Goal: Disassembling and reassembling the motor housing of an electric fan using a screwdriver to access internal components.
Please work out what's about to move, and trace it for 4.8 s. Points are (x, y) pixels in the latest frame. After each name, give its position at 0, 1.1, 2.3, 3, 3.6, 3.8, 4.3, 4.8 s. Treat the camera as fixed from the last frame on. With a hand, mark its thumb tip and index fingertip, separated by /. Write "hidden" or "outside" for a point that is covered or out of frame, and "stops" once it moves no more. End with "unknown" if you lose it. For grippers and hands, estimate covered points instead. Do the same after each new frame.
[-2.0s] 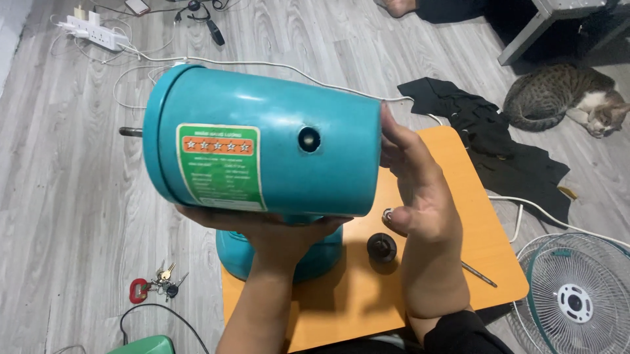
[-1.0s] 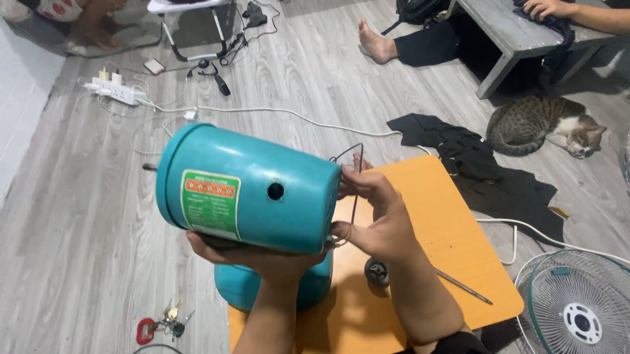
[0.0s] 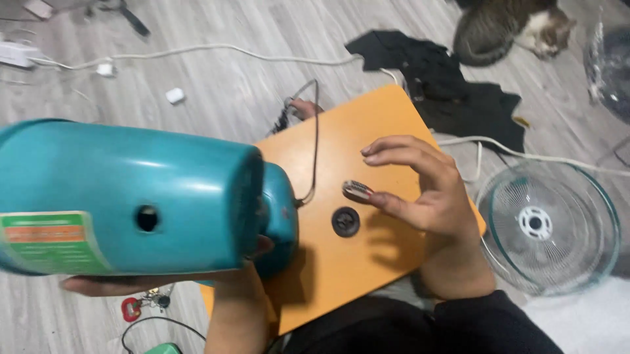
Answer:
teal electric fan: (143, 206) (217, 195) stops
screwdriver with stars-and-stripes handle: (379, 199) (454, 197) (446, 234) (483, 227) (478, 234) (470, 239) (457, 227) (469, 207)
round black plastic fan nut: (345, 221) (345, 221) (368, 241) stops
small metal screw: hidden hidden hidden (368, 238) (364, 244) (361, 243) (357, 251) (348, 227)
left hand: (294, 204)/(189, 214) (364, 240)/(330, 207) (375, 254)/(367, 215) (369, 245)/(367, 237) (368, 248)/(364, 242) (364, 246)/(363, 240) (362, 258)/(355, 250) (352, 282)/(286, 268)
right hand: (367, 198)/(370, 162) (446, 208)/(449, 182) (442, 248)/(504, 227) (501, 233)/(568, 201) (495, 242)/(565, 210) (485, 249)/(544, 221) (486, 236)/(531, 199) (508, 212)/(527, 182)

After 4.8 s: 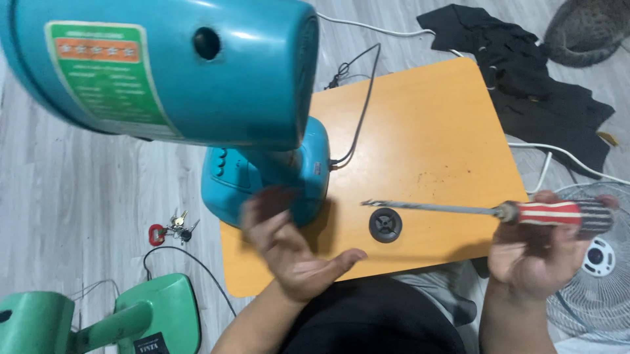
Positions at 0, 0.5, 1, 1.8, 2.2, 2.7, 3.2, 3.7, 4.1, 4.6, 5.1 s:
teal electric fan: (192, 98) (177, 84) (179, 87) (178, 86) (174, 86) (180, 91) (199, 92) (201, 91) (187, 92) (182, 97) (191, 97)
screwdriver with stars-and-stripes handle: (512, 211) (507, 164) (485, 148) (476, 165) (474, 164) (465, 172) (454, 161) (456, 158) (445, 160) (452, 160) (459, 171)
small metal screw: (367, 204) (340, 133) (302, 105) (295, 104) (289, 103) (297, 108) (307, 109) (309, 106) (298, 106) (294, 110) (302, 114)
left hand: (355, 251)/(289, 217) (306, 129)/(104, 145) (296, 137)/(93, 120) (292, 137)/(92, 121) (290, 134)/(84, 121) (295, 138)/(89, 125) (300, 141)/(103, 115) (300, 140)/(106, 116) (295, 143)/(109, 143) (286, 133)/(90, 135) (288, 141)/(86, 137)
right hand: (560, 226)/(596, 196) (573, 186)/(620, 160) (552, 172)/(620, 149) (542, 233)/outside (577, 249)/outside (567, 259)/outside (524, 231)/(589, 180) (514, 220)/(616, 196) (519, 228)/(600, 195) (515, 225)/(612, 194) (511, 230)/outside

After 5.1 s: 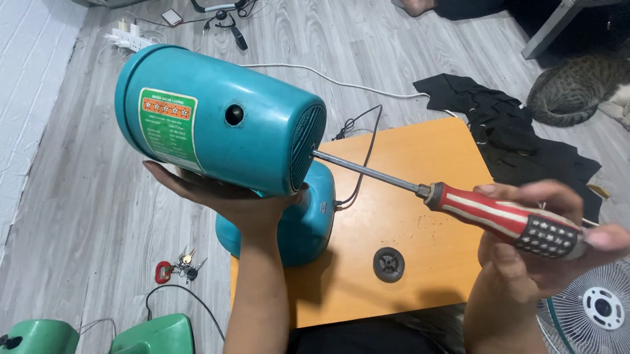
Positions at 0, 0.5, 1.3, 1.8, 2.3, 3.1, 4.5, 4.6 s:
screwdriver with stars-and-stripes handle: (443, 198) (443, 197) (441, 197) (445, 199) (444, 196) (446, 200) (452, 190) (454, 190)
left hand: (303, 171)/(159, 161) (320, 180)/(183, 174) (308, 164)/(172, 166) (309, 166)/(170, 166) (307, 170)/(168, 168) (308, 167)/(173, 169) (175, 193)/(131, 132) (157, 201)/(146, 126)
right hand: (493, 248)/(580, 239) (504, 255)/(583, 227) (519, 261)/(565, 221) (503, 256)/(584, 237) (509, 257)/(567, 224) (494, 248)/(584, 234) (523, 261)/(581, 217) (515, 248)/(596, 223)

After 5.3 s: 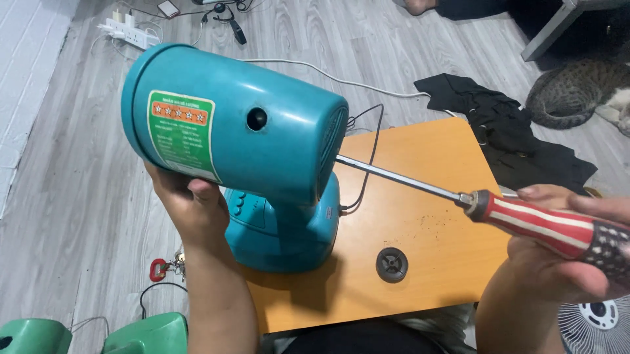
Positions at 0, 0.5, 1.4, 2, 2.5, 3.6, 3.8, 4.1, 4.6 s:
teal electric fan: (244, 144) (249, 155) (249, 158) (258, 160) (260, 157) (252, 146) stops
screwdriver with stars-and-stripes handle: (482, 206) (490, 211) hidden hidden (518, 216) (515, 241) (512, 240) (499, 222) (516, 220)
small metal screw: hidden hidden hidden hidden (352, 166) (370, 211) (371, 210) hidden hidden
left hand: (196, 197)/(164, 128) (203, 212)/(159, 144) (197, 213)/(157, 152) (186, 201)/(170, 154) (196, 195)/(182, 157) (365, 222)/(369, 204) (365, 216)/(366, 208) (381, 216)/(382, 210) (378, 219)/(380, 216)
right hand: (579, 289)/(621, 235) (606, 279)/(597, 212) (577, 286)/(618, 235) (567, 264)/(613, 229) (591, 251)/outside (577, 271)/(607, 261) (564, 269)/(598, 258) (530, 243)/(559, 232) (459, 251)/(477, 240)

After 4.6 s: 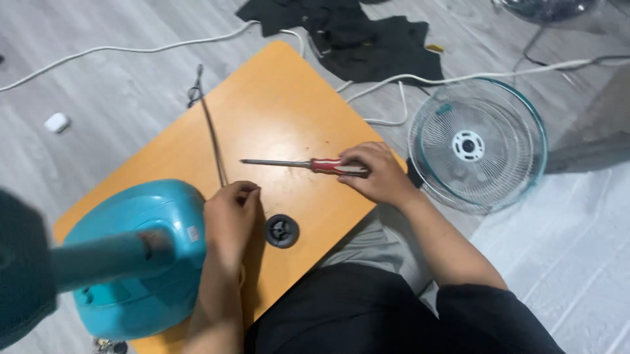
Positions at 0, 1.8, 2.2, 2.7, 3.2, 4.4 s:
teal electric fan: (79, 264) outside outside (27, 244) (47, 238) (58, 233)
screwdriver with stars-and-stripes handle: (310, 164) (271, 215) stops
small teal oscillation knob: hidden hidden hidden outside outside (4, 246)
left hand: (255, 196)/(256, 191) (110, 256)/outside (77, 290)/outside outside outside outside
right hand: (338, 179)/(346, 161) (394, 69)/(394, 54) (52, 353)/outside (25, 342)/outside (22, 350)/outside outside

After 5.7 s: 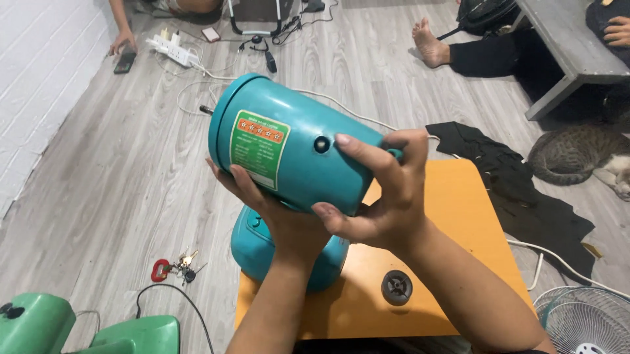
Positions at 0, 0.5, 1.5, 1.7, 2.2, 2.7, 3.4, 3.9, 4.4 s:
small teal oscillation knob: (394, 154) (389, 153) hidden hidden (305, 124) (310, 129) (340, 131) (336, 129) hidden
right hand: (318, 208)/(344, 141) (355, 197)/(348, 139) (352, 123)/(334, 125) (350, 133)/(342, 133) (316, 143)/(306, 117) (320, 132)/(318, 125) (325, 139)/(347, 138) (320, 146)/(337, 146) (318, 167)/(320, 170)

